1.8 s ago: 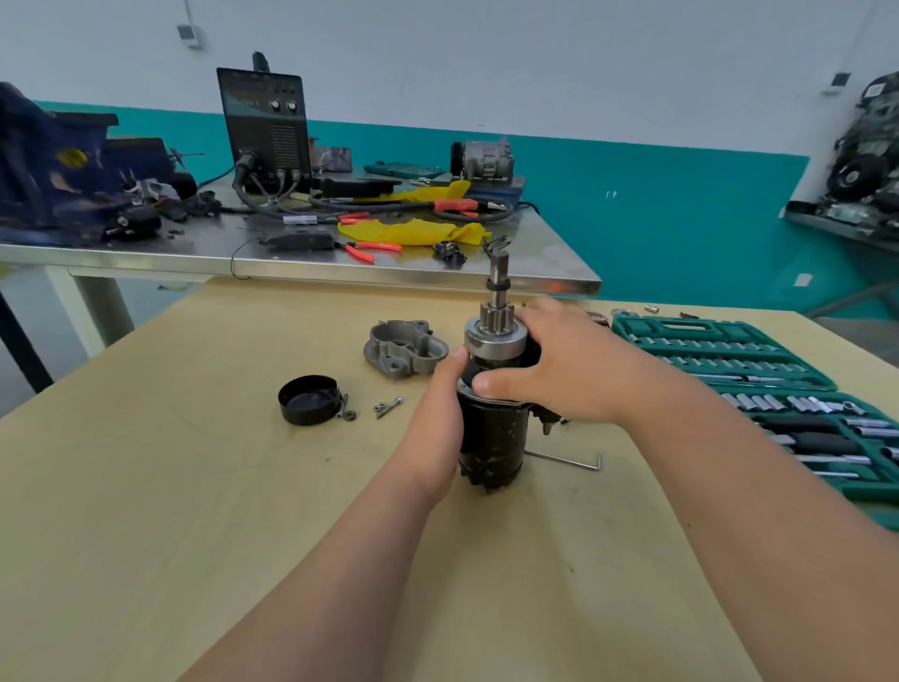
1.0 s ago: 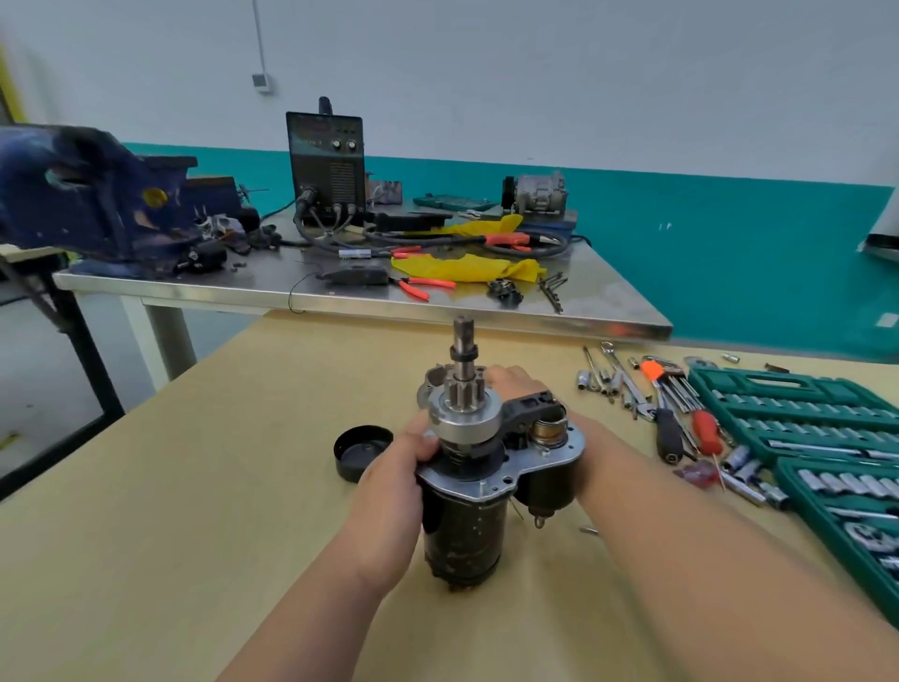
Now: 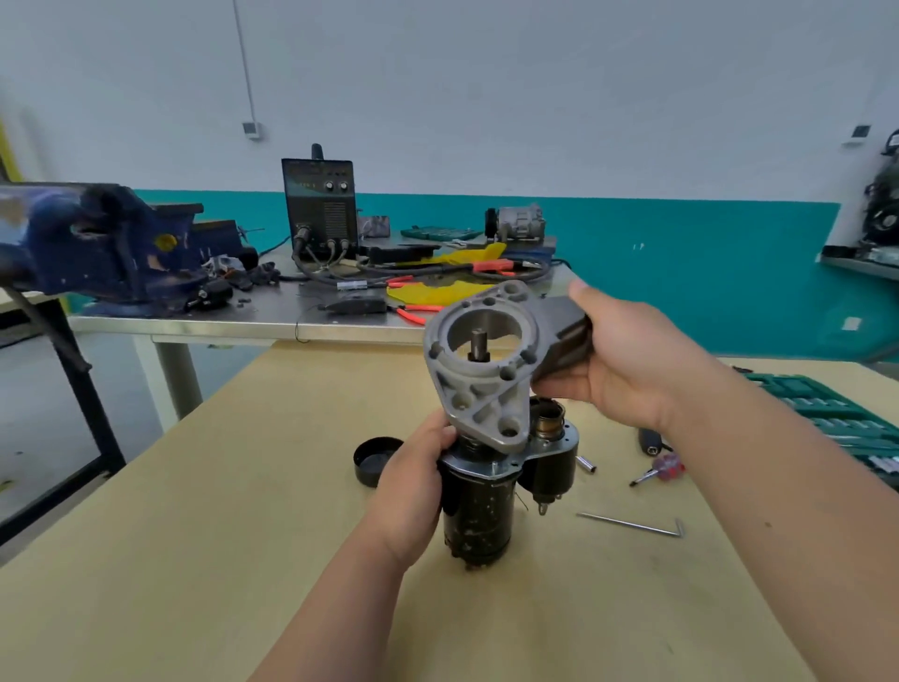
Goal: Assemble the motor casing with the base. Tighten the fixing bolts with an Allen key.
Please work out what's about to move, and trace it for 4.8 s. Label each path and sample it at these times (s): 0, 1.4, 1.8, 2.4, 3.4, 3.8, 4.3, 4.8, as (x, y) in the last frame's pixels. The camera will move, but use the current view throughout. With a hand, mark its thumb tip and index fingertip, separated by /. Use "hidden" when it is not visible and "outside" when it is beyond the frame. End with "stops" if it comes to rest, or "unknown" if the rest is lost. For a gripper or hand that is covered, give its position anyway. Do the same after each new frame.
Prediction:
black starter motor body with pinion shaft: (479, 503) (477, 516) (471, 517) (468, 511) (477, 515) (484, 522) (454, 513) (461, 513)
grey cast metal motor casing: (500, 354) (478, 419) (464, 428) (453, 426) (482, 433) (500, 444) (450, 434) (482, 439)
left hand: (459, 429)/(495, 410) (405, 398)/(472, 389) (389, 401)/(469, 397) (406, 396)/(456, 389) (453, 389)/(459, 465) (473, 397)/(479, 450) (419, 401)/(447, 435) (444, 392)/(463, 426)
right hand: (563, 285)/(530, 317) (523, 402)/(526, 368) (505, 411)/(508, 376) (512, 384)/(490, 390) (522, 395)/(506, 425) (547, 411)/(522, 433) (490, 390)/(478, 426) (460, 379)/(466, 428)

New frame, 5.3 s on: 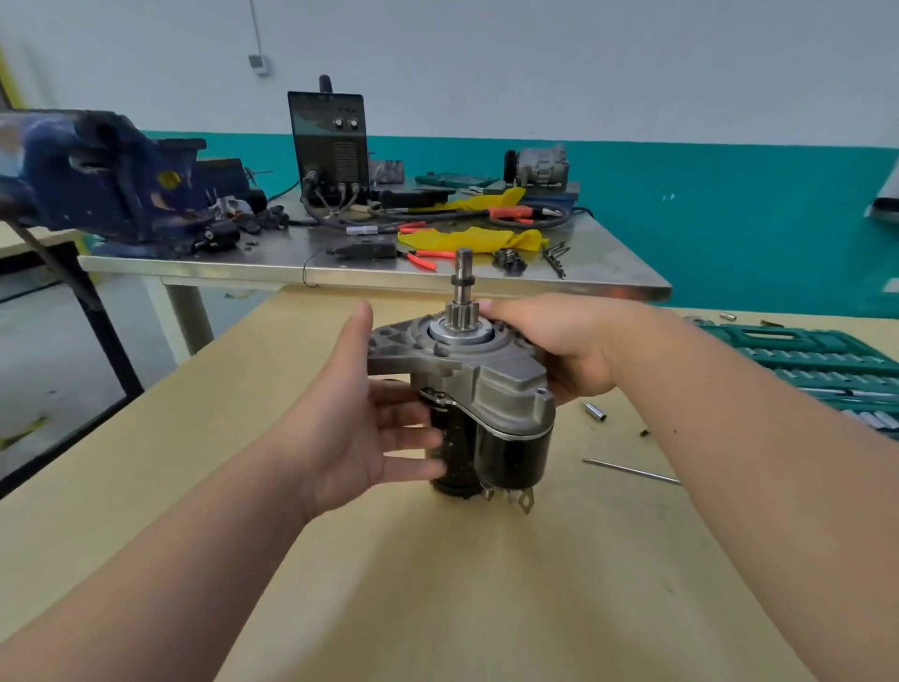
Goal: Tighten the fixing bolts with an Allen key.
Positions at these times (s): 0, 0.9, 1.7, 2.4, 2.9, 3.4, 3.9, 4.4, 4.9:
black starter motor body with pinion shaft: (458, 444) (457, 443) (452, 440) (461, 427) (464, 424) (373, 425) (398, 417) stops
grey cast metal motor casing: (475, 366) (476, 367) (471, 368) (474, 352) (464, 350) (353, 342) (394, 343) (368, 343) (374, 347)
silver fixing bolt: hidden hidden hidden hidden hidden (521, 401) (508, 357) (375, 303) (377, 328)
left hand: (383, 309)/(442, 392) (429, 316)/(448, 354) (418, 315)/(441, 345) (429, 323)/(451, 333) (423, 335)/(424, 336) (309, 322)/(339, 312) (356, 322)/(367, 322) (356, 318)/(393, 330) (353, 314)/(388, 319)
right hand: (471, 311)/(471, 354) (475, 303)/(480, 351) (485, 305)/(497, 356) (459, 297)/(464, 339) (636, 400)/(625, 412) (529, 381)/(530, 384) (510, 332)/(501, 340) (379, 300)/(372, 302) (380, 312)/(361, 314)

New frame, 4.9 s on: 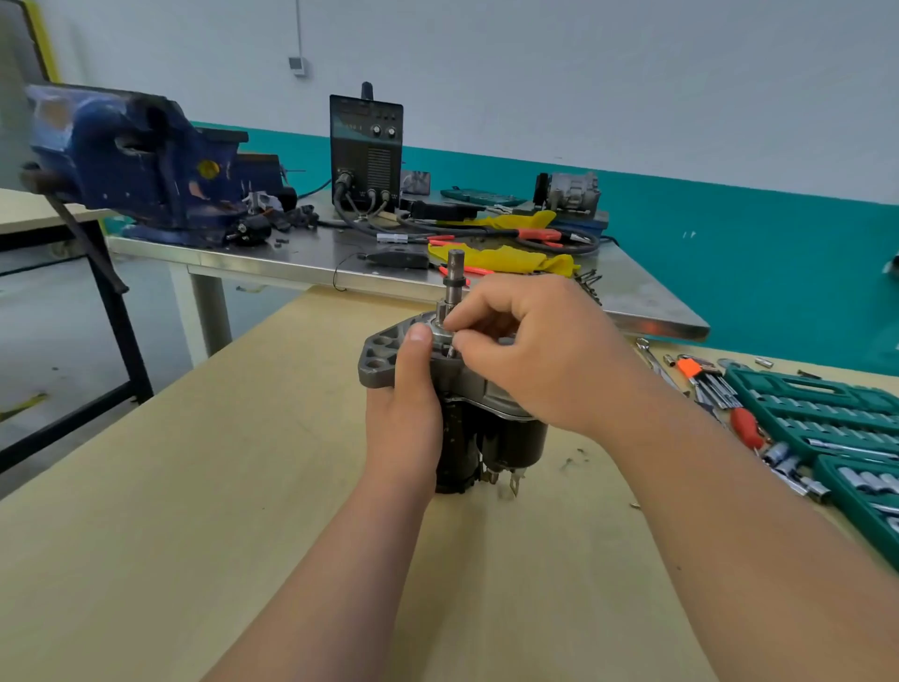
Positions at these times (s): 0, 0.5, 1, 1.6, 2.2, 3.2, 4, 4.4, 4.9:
black starter motor body with pinion shaft: (458, 447) (460, 449) (453, 445) (457, 447) (471, 456) (468, 454) (476, 456) (487, 463) (523, 456)
grey cast metal motor casing: (435, 364) (447, 370) (425, 361) (456, 356) (454, 363) (466, 364) (466, 365) (486, 374) (544, 394)
silver fixing bolt: (449, 346) (450, 346) (434, 342) (477, 385) (472, 384) hidden hidden hidden hidden
black Allen key: hidden hidden hidden hidden hidden hidden (676, 436) (647, 340) (659, 330)
stubby screwdriver with translucent red handle: (750, 463) (750, 463) (750, 463) (750, 463) (750, 463) (710, 460) (610, 436) stops
left hand: (427, 329)/(446, 335) (425, 328)/(445, 339) (419, 324)/(441, 337) (466, 401)/(477, 357) (478, 387)/(477, 353) (475, 390)/(457, 352) (473, 388)/(458, 350) (495, 393)/(480, 354) (567, 434)/(515, 356)
right hand: (453, 329)/(436, 330) (442, 315)/(425, 323) (455, 334)/(417, 337) (496, 355)/(473, 337) (498, 350)/(466, 340) (718, 485)/(697, 450) (715, 457)/(710, 458) (652, 363)/(650, 337) (657, 302)/(621, 346)

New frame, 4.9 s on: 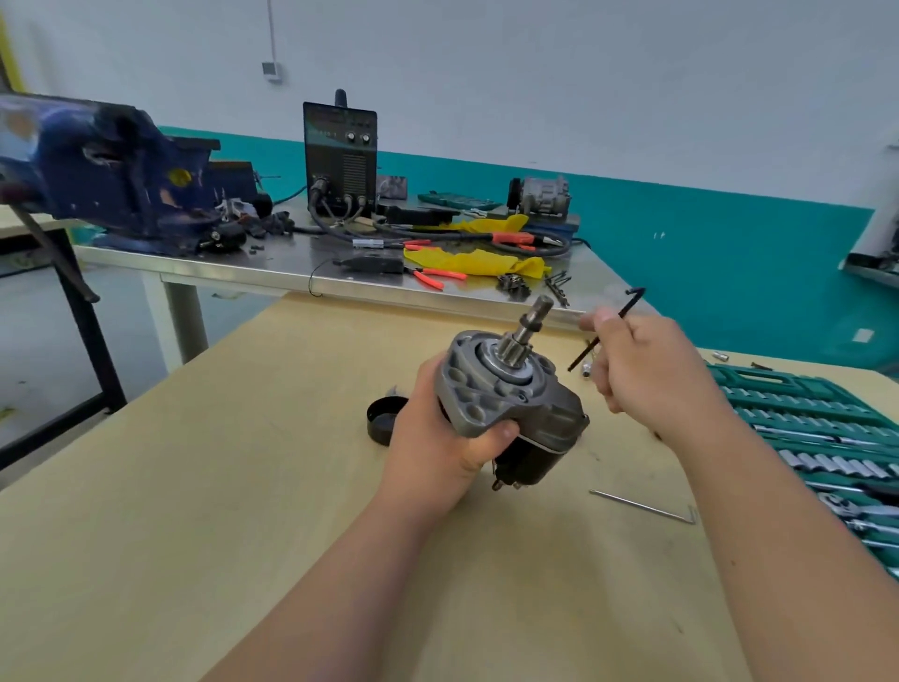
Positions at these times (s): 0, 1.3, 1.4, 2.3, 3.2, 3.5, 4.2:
black starter motor body with pinion shaft: (485, 447) (456, 449) (455, 450) (457, 449) (458, 455) (459, 450) (463, 450)
grey cast metal motor casing: (503, 389) (444, 366) (440, 367) (445, 369) (449, 370) (457, 372) (445, 371)
black Allen key: (607, 328) (506, 292) (494, 285) (503, 295) (477, 280) (521, 297) (500, 291)
left hand: (523, 425)/(477, 355) (484, 389)/(441, 348) (477, 384)/(437, 348) (474, 386)/(443, 348) (486, 393)/(446, 355) stops
right hand: (604, 302)/(574, 343) (457, 311)/(499, 348) (454, 308)/(483, 335) (472, 329)/(465, 339) (456, 328)/(488, 351) (483, 345)/(475, 351) (466, 320)/(503, 353)

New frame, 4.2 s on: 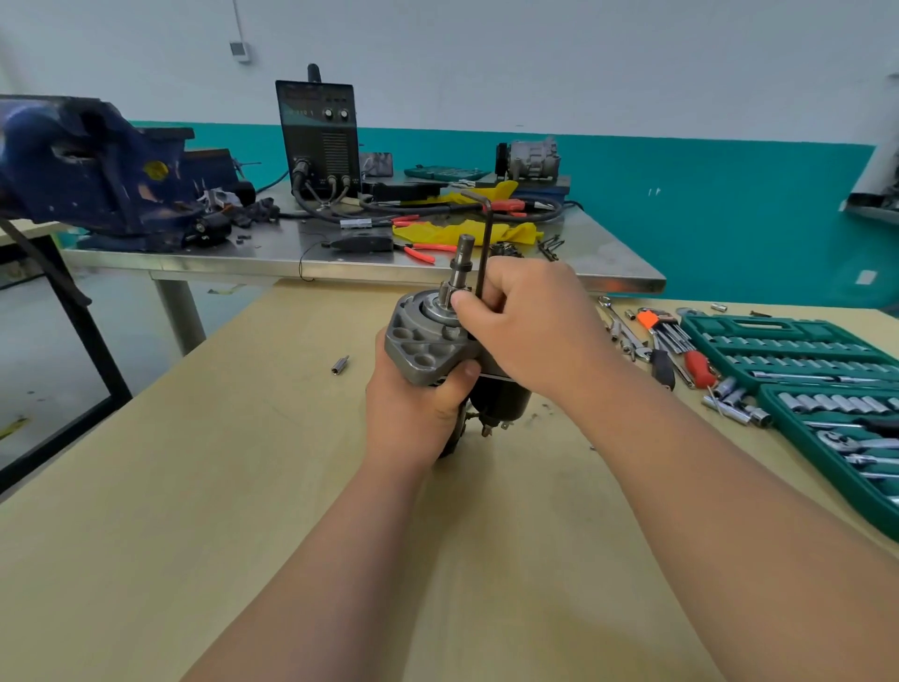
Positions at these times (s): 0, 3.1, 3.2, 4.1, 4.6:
black starter motor body with pinion shaft: (461, 416) hidden (493, 480) (581, 465) (596, 470)
grey cast metal motor casing: (437, 340) hidden (415, 417) (558, 372) (575, 378)
silver fixing bolt: hidden (411, 337) (418, 329) (640, 349) (659, 370)
right hand: (452, 286)/(492, 316) (440, 321)/(426, 320) (450, 314)/(437, 311) (631, 317)/(642, 308) (667, 344)/(661, 337)

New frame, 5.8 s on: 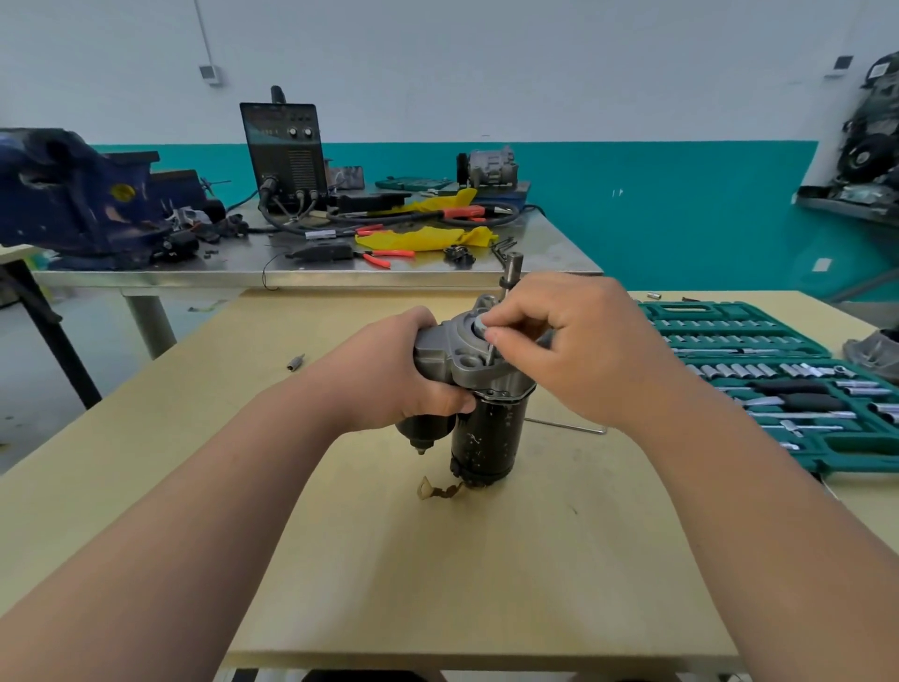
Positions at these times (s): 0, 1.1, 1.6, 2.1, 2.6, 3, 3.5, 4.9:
black starter motor body with pinion shaft: (489, 430) (484, 432) (481, 434) (481, 436) (472, 433) (467, 431) (479, 429) (484, 424)
grey cast metal motor casing: (466, 354) (461, 351) (465, 353) (497, 365) (473, 360) (465, 362) (481, 348) (409, 449)
silver fixing bolt: (490, 353) (490, 381) (481, 383) hidden hidden hidden hidden hidden
left hand: (479, 403)/(453, 351) (472, 405)/(447, 354) (468, 411)/(461, 303) (482, 393)/(484, 339) (449, 394)/(449, 336) (450, 387)/(451, 341) (465, 385)/(463, 340) (377, 434)/(351, 436)
right hand: (489, 322)/(478, 326) (490, 355)/(471, 347) (495, 348)/(482, 325) (481, 418)/(494, 323) (491, 394)/(474, 314) (475, 388)/(465, 328) (466, 408)/(502, 298) (462, 447)/(455, 421)

